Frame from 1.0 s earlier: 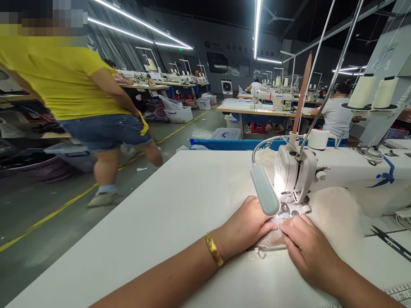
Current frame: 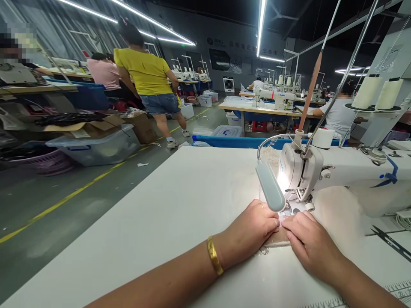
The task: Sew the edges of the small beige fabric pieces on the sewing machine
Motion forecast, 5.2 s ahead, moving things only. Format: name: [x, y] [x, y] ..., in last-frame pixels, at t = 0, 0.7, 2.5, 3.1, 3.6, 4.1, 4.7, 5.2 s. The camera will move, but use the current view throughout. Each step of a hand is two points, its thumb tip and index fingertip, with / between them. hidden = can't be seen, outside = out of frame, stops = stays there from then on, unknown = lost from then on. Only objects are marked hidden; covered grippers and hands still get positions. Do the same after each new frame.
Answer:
sheer beige fabric piece: hidden hidden [333, 205] [336, 208] [335, 251] [286, 239] [286, 241] [281, 238]
left hand: [276, 223]/[277, 235] [277, 219]/[278, 227] [275, 213]/[280, 206] unknown
right hand: [293, 232]/[280, 231] [294, 224]/[284, 224] [342, 231]/[342, 233] [337, 232]/[342, 237] [349, 242]/[345, 253] [316, 275]/[304, 269] [310, 279]/[302, 283] [294, 242]/[286, 243]

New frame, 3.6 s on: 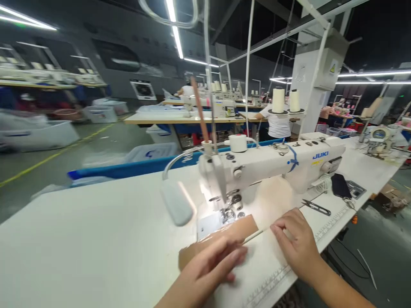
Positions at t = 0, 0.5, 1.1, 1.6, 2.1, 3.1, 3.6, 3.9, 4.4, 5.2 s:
sheer beige fabric piece: [265, 240] [223, 253] [222, 256] [212, 256] [223, 291] [202, 280] [210, 261] [210, 259] [211, 256] [211, 255]
left hand: [241, 252]/[247, 249] [202, 256]/[208, 244] [205, 265]/[197, 277] [198, 256]/[195, 265] [197, 287]/[198, 298] [206, 252]/[189, 270] [209, 252]/[200, 265] [209, 247]/[201, 260] [209, 243]/[201, 258] [208, 243]/[202, 259]
right hand: [275, 226]/[273, 236] [253, 271]/[242, 271] [249, 277]/[242, 286] [232, 251]/[221, 258] [258, 275]/[235, 282] [203, 271]/[213, 260] [218, 254]/[224, 253] [216, 251]/[225, 250] [219, 245]/[226, 246] [220, 244]/[228, 244]

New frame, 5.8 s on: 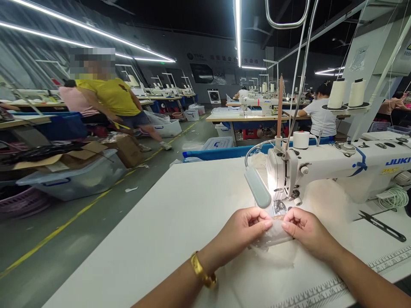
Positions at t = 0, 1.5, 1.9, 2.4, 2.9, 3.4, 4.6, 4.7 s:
sheer beige fabric piece: [276, 233] [269, 233] [275, 226] [274, 223] [274, 222] [275, 221] stops
left hand: [276, 222]/[271, 230] [272, 217]/[268, 217] [276, 227]/[273, 223] [276, 224]/[274, 217] [274, 224]/[273, 221] [273, 222]/[275, 229] stops
right hand: [281, 223]/[286, 231] [291, 233]/[280, 237] [291, 231]/[281, 236] [289, 229]/[279, 230] [290, 228]/[277, 229] [289, 227]/[276, 227] [291, 227]/[277, 229] [291, 228]/[278, 230]

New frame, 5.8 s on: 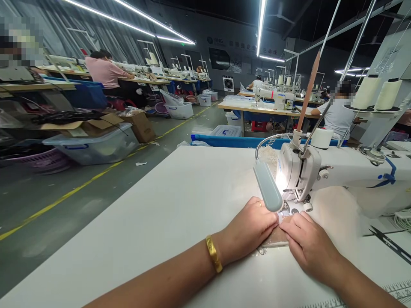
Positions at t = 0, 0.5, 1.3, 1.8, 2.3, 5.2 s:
left hand: [278, 220]/[275, 233] [275, 222]/[273, 235] [274, 219]/[274, 230] [273, 216]/[268, 231] [274, 208]/[270, 221] [317, 272]/[308, 279]
right hand: [294, 234]/[280, 235] [293, 233]/[279, 233] [292, 225]/[282, 225] [291, 227]/[279, 223] [296, 218]/[288, 209] [363, 231]/[357, 239]

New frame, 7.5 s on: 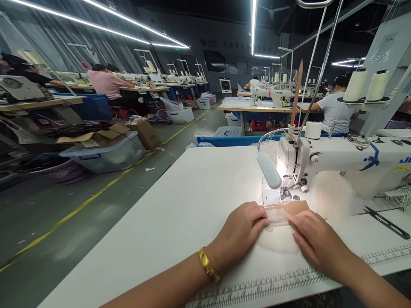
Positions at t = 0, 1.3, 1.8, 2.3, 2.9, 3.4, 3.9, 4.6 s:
sheer beige fabric piece: [278, 228] [282, 231] [286, 257] [278, 221] [281, 217] stops
left hand: [266, 220]/[264, 228] [274, 236]/[269, 240] [288, 245]/[277, 249] [281, 211]/[276, 216] [284, 211]/[276, 216] [282, 207]/[275, 216] stops
right hand: [297, 234]/[285, 219] [296, 246]/[291, 235] [293, 276]/[289, 219] [282, 216]/[287, 222] [284, 211]/[289, 217] [286, 209]/[289, 216] [285, 210]/[288, 215] [288, 207]/[289, 214]

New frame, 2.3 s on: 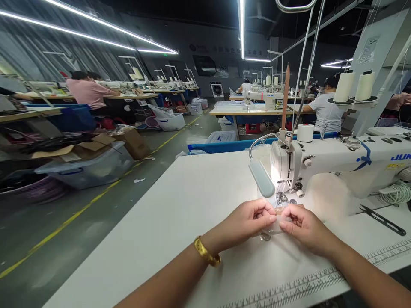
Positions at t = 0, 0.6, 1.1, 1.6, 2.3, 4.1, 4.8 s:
sheer beige fabric piece: [275, 229] [278, 225] [278, 224] [277, 224] [278, 223] [276, 220] [276, 214]
left hand: [278, 220]/[273, 225] [281, 219]/[272, 225] [278, 215]/[272, 224] [278, 214]/[271, 223] [278, 216]/[272, 224] [274, 208]/[272, 219] [279, 213]/[275, 210]
right hand: [279, 224]/[284, 229] [281, 219]/[287, 224] [282, 217]/[286, 223] [282, 217]/[285, 222] [285, 214]/[287, 221] [292, 225]/[282, 230] [289, 220]/[283, 226]

